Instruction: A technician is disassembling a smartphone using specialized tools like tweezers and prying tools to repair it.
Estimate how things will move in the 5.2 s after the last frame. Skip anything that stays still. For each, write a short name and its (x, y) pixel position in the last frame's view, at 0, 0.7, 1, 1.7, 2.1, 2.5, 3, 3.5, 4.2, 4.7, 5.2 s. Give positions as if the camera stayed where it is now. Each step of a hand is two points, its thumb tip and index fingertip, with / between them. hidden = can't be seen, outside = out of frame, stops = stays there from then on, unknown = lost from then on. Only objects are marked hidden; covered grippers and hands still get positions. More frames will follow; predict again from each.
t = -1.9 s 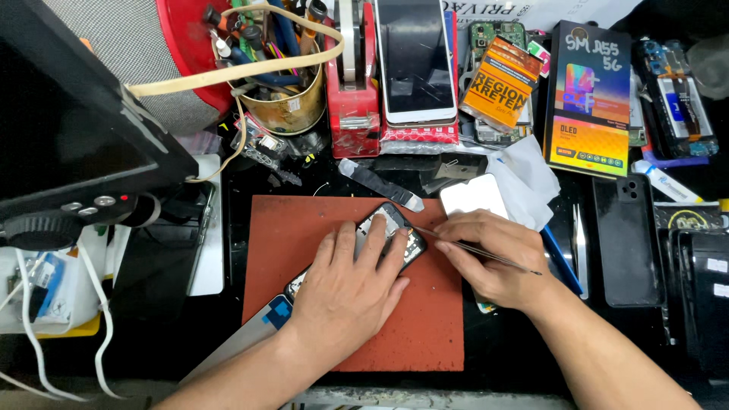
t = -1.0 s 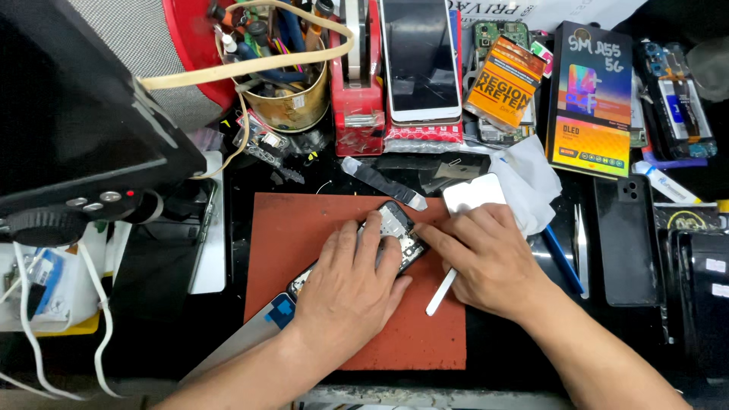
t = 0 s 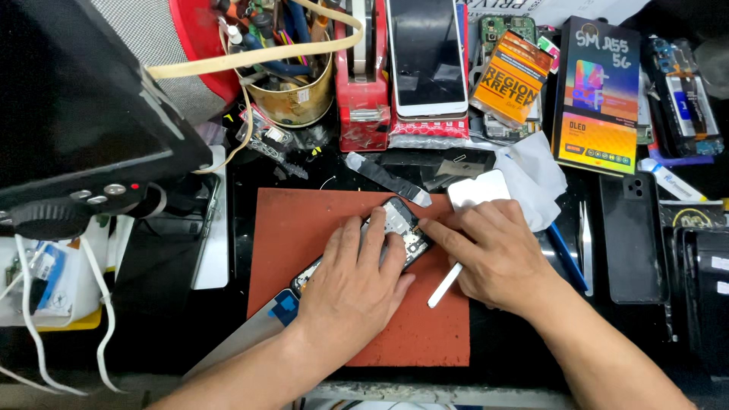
thin metal prying tool: (449, 280) (462, 279) (497, 258) (576, 209) (510, 225) (490, 240) (451, 293) (446, 290) (446, 293) (438, 308) (444, 284)
left hand: (409, 275)/(393, 237) (409, 280)/(393, 239) (393, 275)/(386, 236) (343, 219)/(354, 204) (335, 222)/(342, 192) (315, 211)/(339, 193) (336, 229)/(350, 215) (344, 231)/(356, 213) (355, 229)/(366, 215) (357, 230)/(367, 217) (354, 236)/(356, 231)
right hand: (447, 237)/(423, 222) (461, 239)/(428, 222) (519, 218)/(491, 196) (558, 195)/(514, 175) (476, 221)/(470, 213) (453, 237)/(457, 229) (412, 272)/(413, 267) (409, 270)/(409, 270) (414, 269)/(412, 270) (405, 273)/(404, 277) (414, 266)/(415, 265)

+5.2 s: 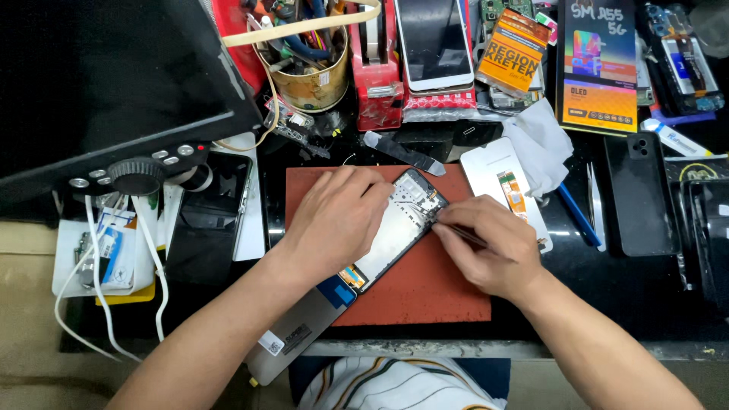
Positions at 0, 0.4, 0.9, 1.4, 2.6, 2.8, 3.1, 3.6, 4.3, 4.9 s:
thin metal prying tool: (465, 235) (473, 220) (478, 219) (502, 192) (501, 200) (501, 200) (504, 200) (464, 247) (450, 244) (441, 238)
left hand: (378, 204)/(380, 200) (376, 203)/(379, 197) (377, 202)/(381, 194) (419, 246)/(411, 184) (420, 244)/(422, 178) (422, 243)/(426, 178) (423, 245)/(426, 180) stops
right hand: (436, 222)/(437, 219) (444, 215)/(446, 210) (445, 213)/(451, 211) (478, 186)/(487, 181) (477, 191)/(487, 186) (478, 191)/(486, 186) (480, 190)/(489, 183) (471, 210)/(450, 201) (465, 211)/(442, 194) (473, 214)/(443, 193)

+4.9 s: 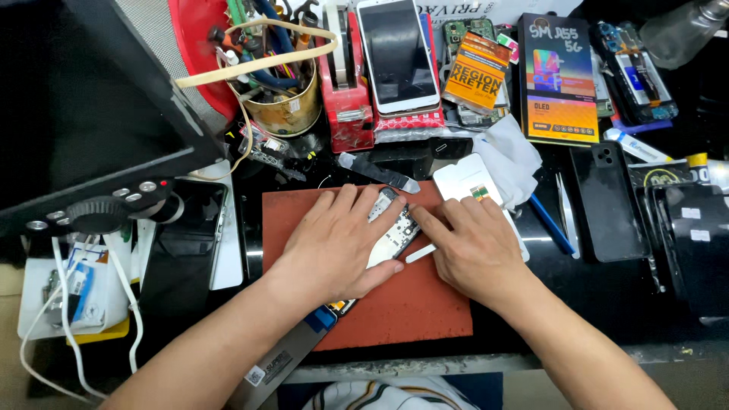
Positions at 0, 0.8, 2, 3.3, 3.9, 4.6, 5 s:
thin metal prying tool: (424, 252) (399, 245) (406, 232) stops
black multi-port USB charger: hidden hidden hidden (469, 251) (492, 257) (480, 257) (500, 272)
left hand: (400, 267)/(399, 202) (398, 270)/(406, 195) (488, 307)/(490, 272) (428, 269)/(462, 240) (477, 299)/(437, 247) (474, 303)/(466, 272) (474, 321)/(447, 270)
right hand: (446, 229)/(415, 210) (446, 263)/(441, 259) outside (504, 262)/(519, 204) (539, 223)/(486, 237) (519, 245)/(488, 194) (550, 235)/(470, 222)

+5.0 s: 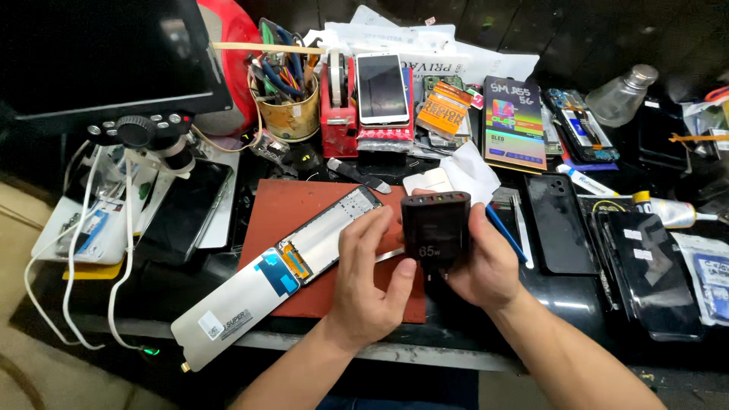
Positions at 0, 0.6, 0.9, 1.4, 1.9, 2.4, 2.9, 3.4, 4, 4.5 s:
black multi-port USB charger: (435, 229) (426, 240) (427, 239) (447, 207) (442, 214) (429, 248) (416, 252) (416, 238) (403, 234) (398, 235)
left hand: (407, 262)/(387, 213) (403, 255)/(392, 218) (406, 255)/(392, 218) (427, 269)/(422, 235) (430, 274)/(430, 245) (441, 281)/(406, 217) (432, 282)/(400, 219) (409, 262)/(414, 225) (417, 264)/(402, 218) (417, 266)/(408, 221)
right hand: (478, 204)/(419, 196) (465, 255)/(417, 211) (463, 255)/(419, 212) (474, 190)/(465, 181) (472, 196)/(450, 183) (434, 217)/(401, 201) (434, 212)/(386, 209) (456, 211)/(425, 189) (463, 218)/(441, 199) (452, 230)/(435, 195)

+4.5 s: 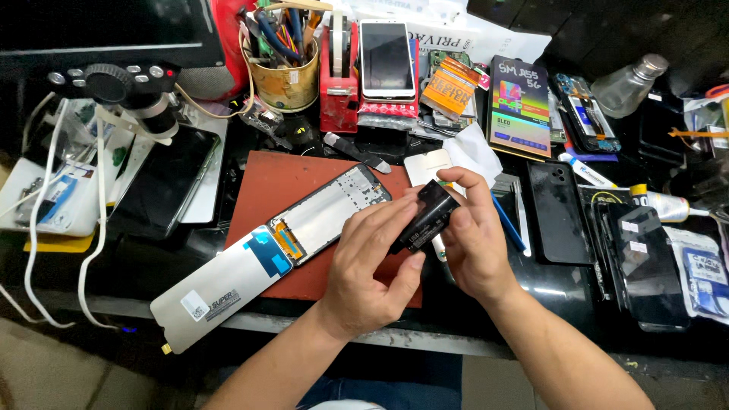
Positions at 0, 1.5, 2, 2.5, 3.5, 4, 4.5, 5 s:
thin metal prying tool: (389, 234) (389, 234) (389, 234) (389, 234) (389, 234) (380, 242) (372, 249) (396, 246)
opened smartphone chassis: (328, 213) (328, 213) (328, 213) (328, 213) (316, 221) (300, 219) (327, 218) (328, 218)
silver-backed display panel with blue tape: (220, 288) (220, 288) (220, 288) (220, 288) (210, 290) (229, 224) (246, 226) (259, 211)
black multi-port USB charger: (424, 218) hidden (492, 44) (513, 60) (525, 70) stops
orange Region Kretek cigarette pack: (450, 87) hidden (480, 63) (501, 74) (520, 82) stops
right hand: (461, 215)/(441, 178) (411, 69)/(468, 64) (465, 59)/(500, 32) (480, 69)/(527, 28) (271, 291)/(250, 224) (213, 296)/(182, 177) (393, 249)/(386, 239) (362, 204)/(351, 184)

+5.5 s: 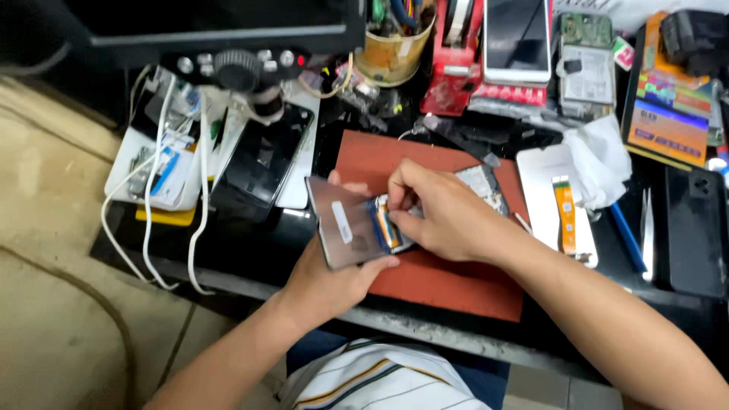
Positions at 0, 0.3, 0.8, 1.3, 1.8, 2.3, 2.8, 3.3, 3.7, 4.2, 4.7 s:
silver-backed display panel with blue tape: (347, 223) (353, 209) (360, 216) (358, 219) (358, 219) (358, 217) (360, 215) (361, 214) (358, 215) (347, 221) (337, 224)
left hand: (393, 260)/(368, 195) (403, 263)/(345, 185) (396, 263)/(339, 179) (395, 260)/(341, 182) (397, 259)/(342, 185) (396, 259)/(341, 182) (394, 260)/(336, 181) stops
right hand: (396, 214)/(399, 204) (389, 224)/(387, 210) (391, 222)/(388, 212) (392, 223)/(388, 213) (392, 221)/(390, 212) (391, 224)/(386, 214) (394, 230)/(394, 216) (396, 229)/(388, 231) (400, 231)/(396, 219) (453, 259)/(440, 259) (421, 171)/(411, 163)

